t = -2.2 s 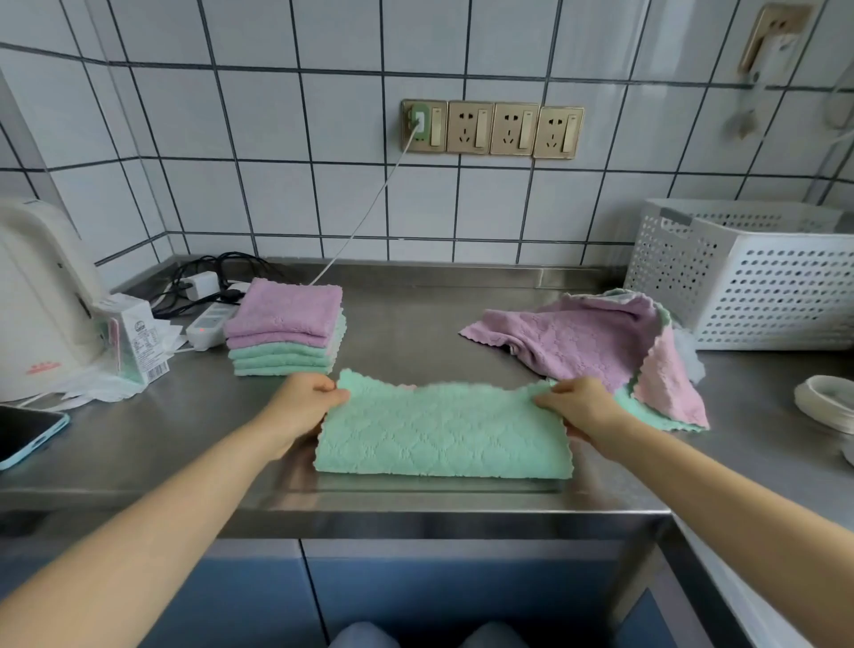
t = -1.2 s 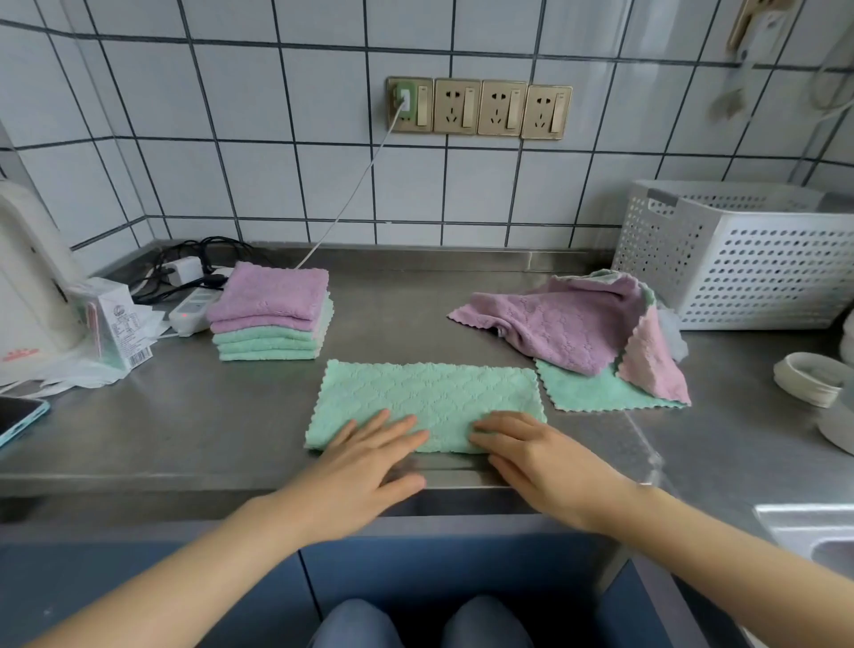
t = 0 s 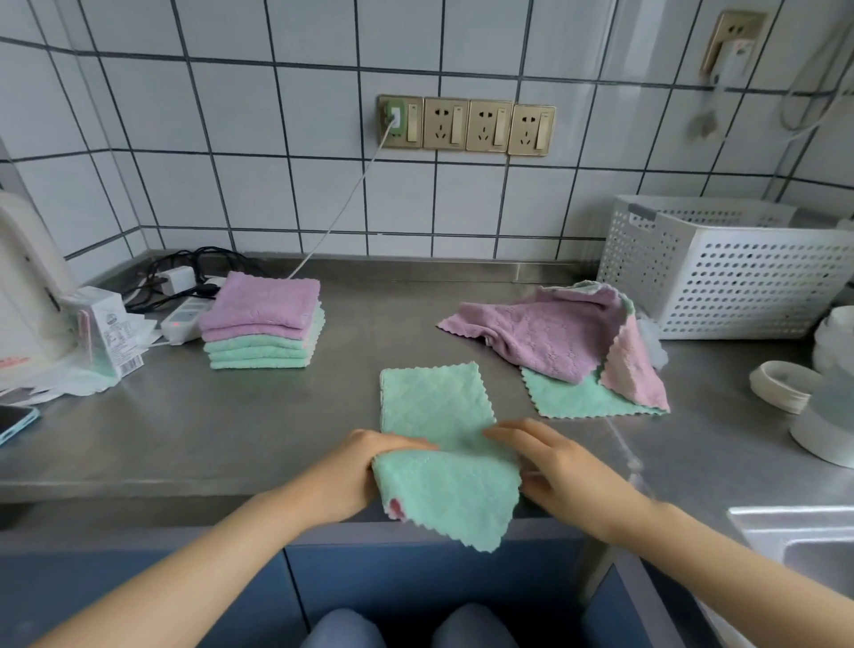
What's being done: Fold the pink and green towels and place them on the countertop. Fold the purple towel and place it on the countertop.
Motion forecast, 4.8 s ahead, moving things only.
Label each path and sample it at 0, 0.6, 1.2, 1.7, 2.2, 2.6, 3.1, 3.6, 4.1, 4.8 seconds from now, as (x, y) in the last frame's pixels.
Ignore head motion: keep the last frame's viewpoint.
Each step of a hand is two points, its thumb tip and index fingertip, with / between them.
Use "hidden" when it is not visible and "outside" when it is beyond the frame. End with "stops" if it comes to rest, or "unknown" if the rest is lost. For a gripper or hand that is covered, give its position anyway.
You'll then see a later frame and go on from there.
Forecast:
green and pink towel: (443, 454) (433, 396) (427, 407) (422, 411) (426, 405) (410, 373) (269, 250) (271, 296) (267, 297) (253, 291)
left hand: (390, 464)/(438, 448) (405, 374)/(399, 402) (392, 403)/(378, 405) (391, 419)/(389, 371) (394, 378)/(357, 361) (385, 353)/(363, 327) (221, 248)/(201, 212) (228, 297)/(221, 271) (224, 301)/(236, 292) (332, 307)/(344, 301)
right hand: (525, 473)/(483, 432) (468, 380)/(490, 405) (480, 380)/(489, 392) (481, 401)/(481, 392) (478, 394)/(479, 386) (449, 360)/(463, 392) (311, 242)/(314, 261) (305, 285)/(311, 290) (317, 306)/(314, 290) (467, 328)/(468, 330)

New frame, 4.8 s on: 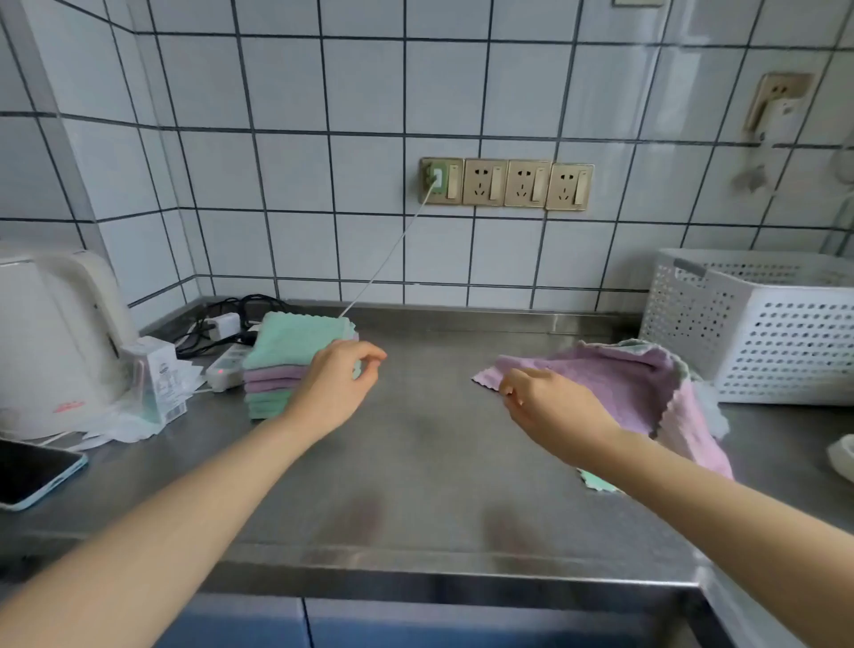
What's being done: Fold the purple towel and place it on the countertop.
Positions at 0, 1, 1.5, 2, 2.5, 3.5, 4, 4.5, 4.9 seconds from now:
purple and gray towel: (614, 378) (593, 371) (603, 349) (586, 288) (509, 322) (465, 475) (462, 462) (458, 457) (456, 443)
left hand: (373, 363)/(385, 357) (635, 405)/(607, 397) (597, 327)/(590, 347) (526, 303)/(526, 316) (432, 238)/(440, 236) (441, 424)/(434, 385) (446, 469)/(437, 430) (466, 553)/(450, 483) (436, 480)/(419, 500)
right hand: (510, 390)/(511, 392) (683, 410)/(694, 398) (643, 373)/(647, 323) (643, 219)/(628, 185) (641, 237)/(630, 246) (519, 429)/(517, 404) (505, 464)/(503, 427) (504, 531)/(510, 533) (476, 528)/(490, 490)

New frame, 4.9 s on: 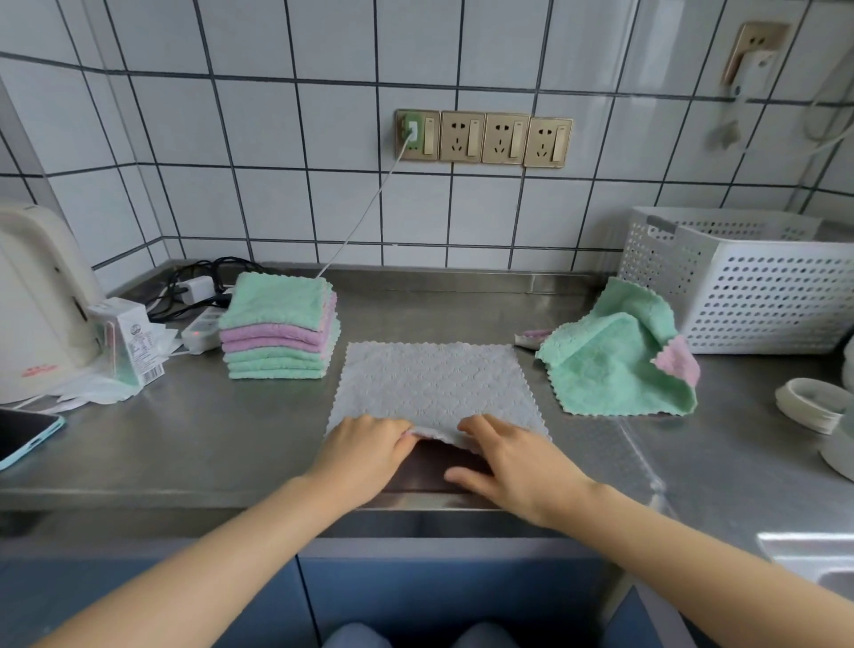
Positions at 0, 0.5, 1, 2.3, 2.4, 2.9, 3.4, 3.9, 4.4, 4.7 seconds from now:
purple and gray towel: (434, 395) (435, 410) (434, 420) (428, 403) (428, 406) (426, 409) (446, 422) (428, 447) (418, 427) (414, 419)
left hand: (413, 428)/(398, 447) (329, 467)/(350, 447) (333, 394)/(321, 413) (448, 444)/(434, 401) (432, 458)/(422, 410) (416, 462)/(399, 417) (451, 466)/(483, 434) (401, 458)/(399, 484) (387, 400)/(388, 414) (376, 397)/(361, 409)
right hand: (451, 468)/(465, 436) (558, 470)/(534, 453) (539, 386)/(556, 412) (469, 445)/(455, 416) (486, 450)/(465, 419) (539, 452)/(521, 435) (521, 455)/(505, 451) (483, 469)/(463, 463) (456, 391)/(465, 413) (453, 377)/(462, 391)

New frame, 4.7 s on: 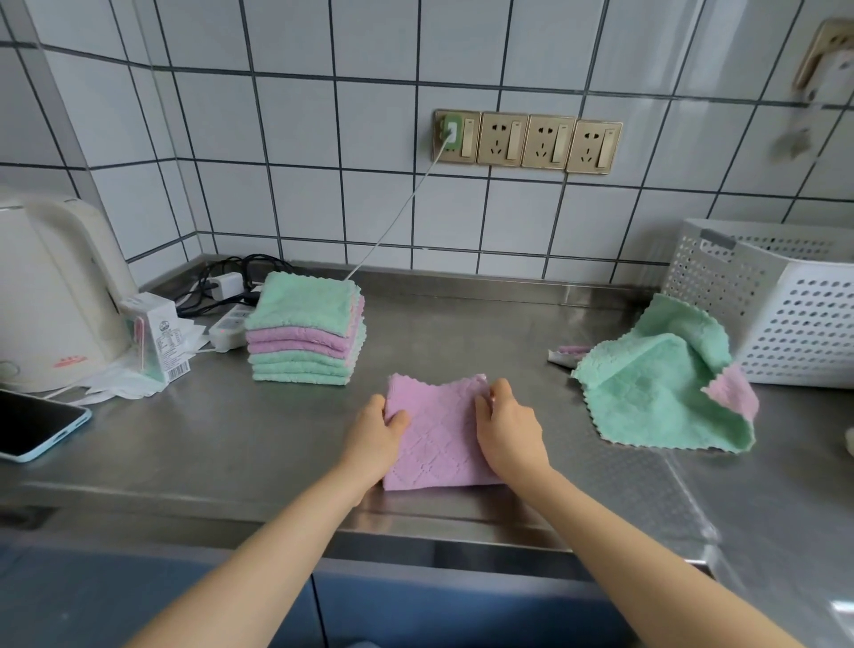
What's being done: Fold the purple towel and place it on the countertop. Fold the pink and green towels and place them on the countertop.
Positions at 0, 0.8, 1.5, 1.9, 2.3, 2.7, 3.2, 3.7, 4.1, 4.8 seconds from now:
purple and gray towel: (439, 434) (439, 442) (395, 362) (299, 266) (305, 297) (306, 303) (300, 296) stops
green and pink towel: (664, 381) (664, 381) (664, 381) (664, 381) (664, 381) (664, 381) (664, 381) (650, 382) (649, 381) (631, 284)
left hand: (401, 410)/(385, 423) (400, 430)/(403, 399) (361, 341)/(339, 305) (262, 249)/(241, 228) (271, 296)/(274, 282) (270, 302)/(267, 307) (360, 287)/(372, 276) (597, 397)/(604, 386) (675, 453)/(661, 379) (548, 251)/(568, 216)
right hand: (484, 394)/(493, 410) (491, 412)/(481, 391) (450, 346)/(451, 381) (347, 272)/(340, 279) (351, 312)/(337, 276) (345, 311)/(340, 291) (476, 339)/(466, 325) (733, 405)/(758, 385) (755, 359)/(748, 362) (796, 237)/(795, 188)

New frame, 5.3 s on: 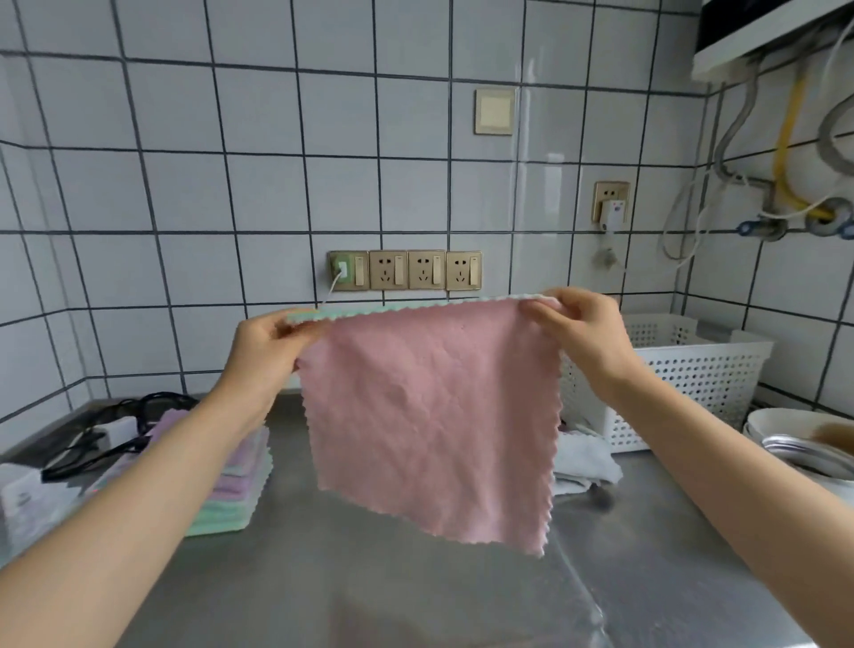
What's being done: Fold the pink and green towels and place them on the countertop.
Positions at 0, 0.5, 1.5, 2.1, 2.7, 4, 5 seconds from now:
green and pink towel: (434, 414) (394, 557) (376, 551) (380, 531) (381, 549) (386, 556) (373, 556)
left hand: (326, 321)/(329, 314) (301, 461)/(284, 479) (368, 634)/(379, 565) (322, 597)/(355, 543) outside/(269, 629) (268, 528)/(262, 539) (352, 633)/(358, 575)
right hand: (523, 303)/(532, 321) (480, 440)/(501, 450) (424, 569)/(419, 561) (391, 641)/(422, 608) (503, 600)/(482, 593) (476, 497)/(482, 521) (473, 595)/(464, 591)

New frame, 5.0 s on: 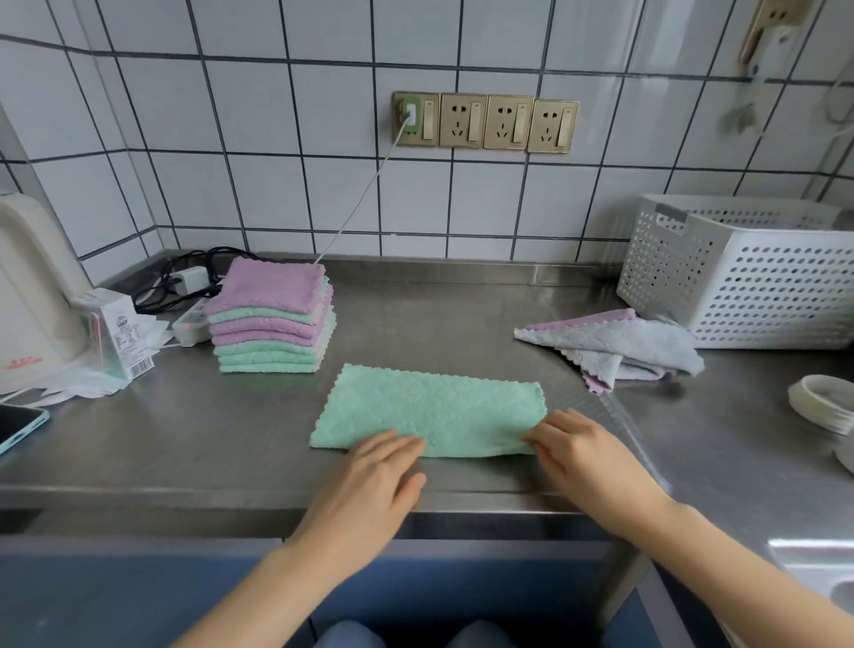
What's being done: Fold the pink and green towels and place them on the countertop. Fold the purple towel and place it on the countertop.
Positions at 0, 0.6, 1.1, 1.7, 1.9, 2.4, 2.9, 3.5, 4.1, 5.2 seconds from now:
green and pink towel: (430, 412) (436, 450) (411, 462) (400, 400) (402, 401) (402, 402) (400, 399) (366, 324) (267, 280) (266, 269)
left hand: (423, 463)/(427, 419) (370, 475)/(431, 450) (334, 476)/(378, 451) (360, 394)/(340, 413) (357, 393)/(339, 412) (390, 409)/(386, 377) (361, 393)/(355, 358) (330, 332)/(328, 303) (229, 288)/(226, 278) (227, 248)/(235, 237)
right hand: (536, 451)/(527, 447) (522, 467)/(494, 431) (467, 474)/(442, 453) (446, 380)/(456, 398) (457, 382)/(459, 396) (423, 390)/(426, 373) (440, 393)/(438, 365) (406, 335)/(396, 345) (305, 293)/(303, 294) (358, 296)/(356, 283)

